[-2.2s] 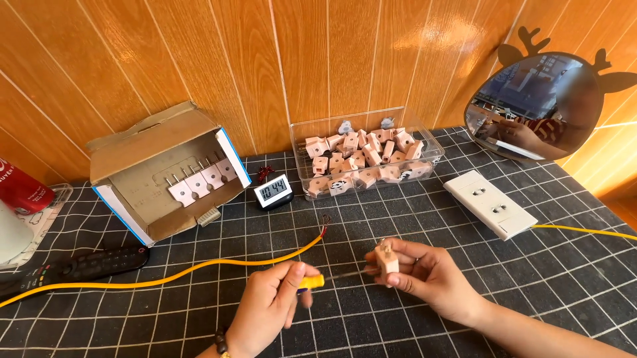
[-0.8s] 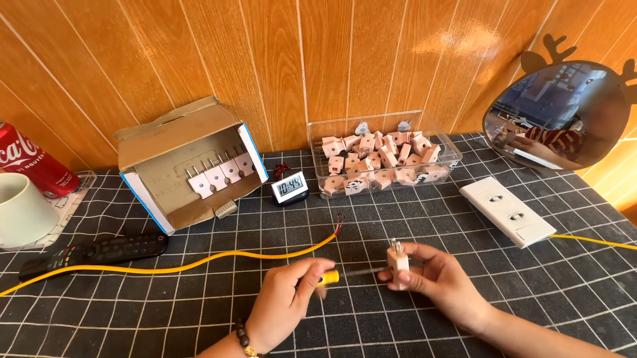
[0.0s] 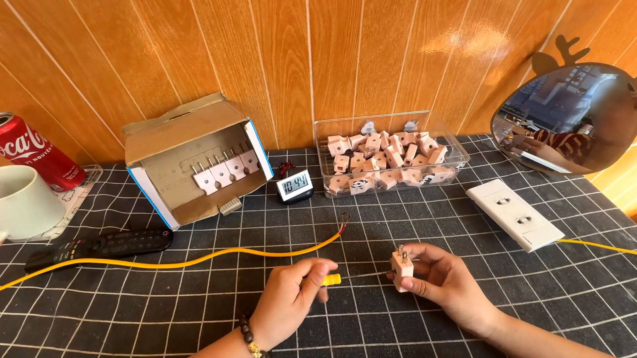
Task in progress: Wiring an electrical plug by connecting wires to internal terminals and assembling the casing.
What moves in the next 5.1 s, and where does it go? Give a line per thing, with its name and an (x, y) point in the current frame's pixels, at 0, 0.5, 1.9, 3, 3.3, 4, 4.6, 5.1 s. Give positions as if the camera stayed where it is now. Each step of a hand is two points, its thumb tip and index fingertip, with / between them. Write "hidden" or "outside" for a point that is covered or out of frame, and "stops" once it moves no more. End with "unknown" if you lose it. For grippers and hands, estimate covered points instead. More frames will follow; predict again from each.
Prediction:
pink plug casing half: (398, 270) (400, 268) (412, 276) (411, 241) stops
pink plug casing half: (407, 268) (410, 267) (415, 242) (426, 231) (425, 223) stops
metal plug pin: (404, 255) (408, 252) (392, 290) (392, 290) (392, 290) (404, 268) (414, 267) (415, 264)
metal plug pin: (400, 250) (405, 248) hidden (436, 270) (436, 270) hidden hidden hidden
left hand: (328, 271)/(339, 269) (335, 282)/(341, 264) (322, 265)/(330, 264) (327, 268)/(336, 272) (328, 268)/(337, 272) (329, 267)/(337, 272) (339, 284)/(342, 268) (339, 282)/(346, 273)
right hand: (404, 282)/(399, 253) (404, 280)/(404, 253) (415, 260)/(418, 235) (421, 246)/(424, 221) (420, 247)/(416, 225) (407, 274)/(405, 271) (421, 265)/(417, 261) (418, 268)/(409, 266)

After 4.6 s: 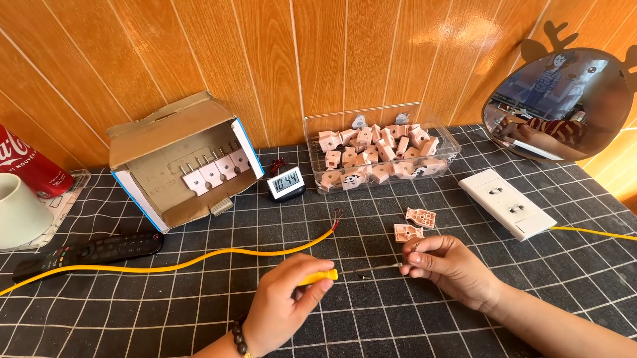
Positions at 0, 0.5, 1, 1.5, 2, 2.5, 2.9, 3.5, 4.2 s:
left hand: (329, 282)/(332, 265) (329, 279)/(335, 270) (331, 287)/(341, 284) (333, 287)/(341, 269) (329, 280)/(341, 272) (325, 276)/(339, 276) (331, 280)/(335, 268) (330, 288)/(343, 278) (331, 283)/(340, 270)
right hand: (413, 258)/(409, 254) (411, 261)/(402, 260) (407, 266)/(401, 264) (405, 264)/(401, 261) (405, 266)/(400, 262) (401, 274)/(395, 269) (404, 263)/(399, 263) stops

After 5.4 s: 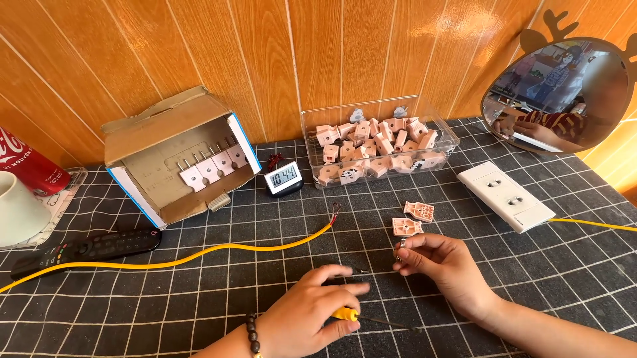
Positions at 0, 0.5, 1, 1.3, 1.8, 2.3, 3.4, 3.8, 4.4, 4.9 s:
yellow-handled screwdriver: (352, 315) (342, 283) (340, 283) (340, 285) (336, 280) (337, 270) (339, 270) (338, 271) (344, 282) (339, 273)
metal plug pin: (400, 252) (387, 280) stops
metal plug pin: hidden hidden hidden (422, 255) (394, 258) (405, 252) stops
left hand: (359, 326)/(353, 315) (348, 290)/(342, 286) (346, 292)/(342, 288) (347, 293)/(342, 291) (342, 290)/(341, 276) (333, 278)/(337, 263) (333, 277)/(338, 263) (330, 275)/(338, 262) (331, 288)/(342, 270) (333, 280)/(339, 265)
right hand: (401, 255)/(399, 251) (388, 282)/(385, 276) (440, 268)/(424, 246) (457, 269)/(441, 272) (398, 271)/(395, 265) (409, 257)/(403, 248) (412, 258)/(407, 252) (412, 257)/(403, 252) (407, 260)/(404, 259) (406, 261)/(402, 258)

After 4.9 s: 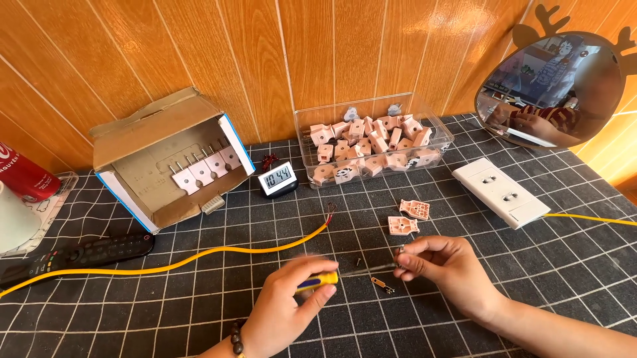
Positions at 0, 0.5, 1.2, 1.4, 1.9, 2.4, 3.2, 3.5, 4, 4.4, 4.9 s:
yellow-handled screwdriver: (333, 277) (335, 277) (330, 278) (321, 266) (317, 270) (328, 277) stops
metal plug pin: (399, 257) (398, 256) (397, 254) (399, 251) (396, 253) (393, 258) (388, 278) (388, 277) (388, 279) (387, 278) (384, 283)
yellow cable with stripped wire ends: (169, 267) (169, 267) (169, 267) (169, 267) (169, 267) (172, 301) (187, 301) stops
left hand: (329, 283)/(335, 268) (326, 281)/(336, 266) (329, 282)/(334, 266) (322, 272)/(323, 255) (317, 274)/(319, 252) (327, 290)/(345, 266) (346, 317)/(373, 304) (351, 328)/(373, 302) (346, 324)/(379, 304) (330, 311)/(373, 303) (331, 310)/(371, 301)
right hand: (402, 262)/(398, 259) (401, 261)/(397, 258) (398, 258)/(395, 258) (400, 255)/(396, 251) (400, 255)/(394, 252) (399, 260)/(390, 258) (392, 282)/(389, 279) (392, 281)/(389, 278) (391, 281)/(387, 280) (392, 280)/(388, 279) (390, 291)/(387, 282)

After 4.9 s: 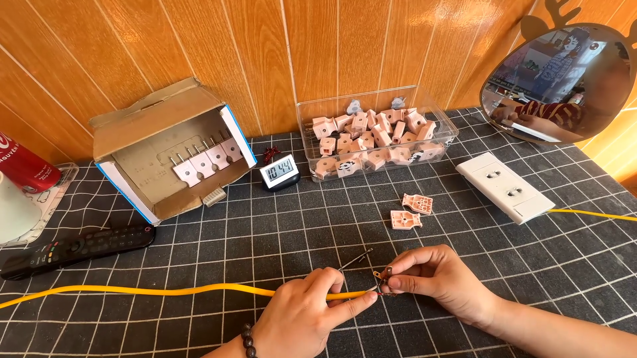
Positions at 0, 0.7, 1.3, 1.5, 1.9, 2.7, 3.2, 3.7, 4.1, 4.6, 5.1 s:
yellow-handled screwdriver: (338, 268) (338, 268) (338, 268) (338, 268) (338, 268) (318, 250) (326, 265) (331, 274) (336, 275) (343, 279) (353, 287)
metal plug pin: (386, 277) (390, 286) (392, 283) (393, 278) (396, 276) (399, 253) (399, 252) (398, 256) stops
left hand: (332, 304)/(373, 295) (334, 296)/(372, 292) (363, 346)/(386, 313) outside/(384, 308) (351, 314)/(373, 301) (311, 257)/(316, 240) (319, 262)/(325, 265) (322, 270)/(328, 275) (328, 285)/(332, 252) (333, 291)/(342, 278) (340, 297)/(351, 285)
right hand: (392, 285)/(389, 276) (392, 292)/(389, 289) (395, 285)/(389, 283) (394, 281)/(390, 281) (395, 281)/(395, 277) (401, 255)/(399, 257) (403, 251)/(402, 252) (403, 257)/(404, 255) (404, 259)/(407, 258) stops

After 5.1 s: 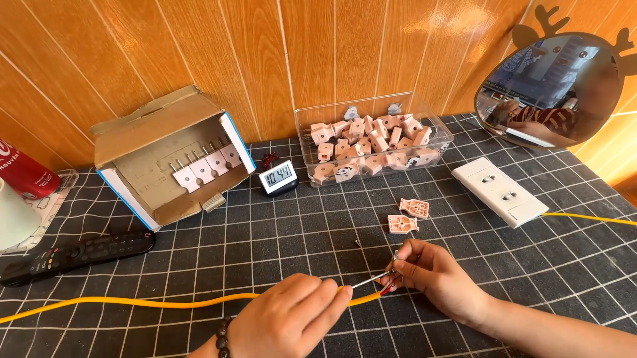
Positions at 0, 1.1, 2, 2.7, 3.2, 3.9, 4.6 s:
yellow-handled screwdriver: (344, 289) (331, 322) (330, 325) (326, 318) stops
metal plug pin: (379, 282) (379, 282) (379, 282) (384, 273) (387, 267) stops
metal plug pin: (393, 264) (391, 265) (387, 271) (380, 252) stops
left hand: (337, 301)/(347, 290) (347, 308)/(342, 303) (350, 309)/(346, 305) (345, 306)/(341, 303) (348, 305)/(347, 296) (347, 305)/(346, 300) (344, 305)/(344, 305)
right hand: (397, 263)/(400, 265) (394, 269)/(390, 264) (393, 270)/(381, 273) (385, 288)/(383, 281) (391, 270)/(389, 268) (398, 265)/(395, 266) (397, 266)/(390, 268)

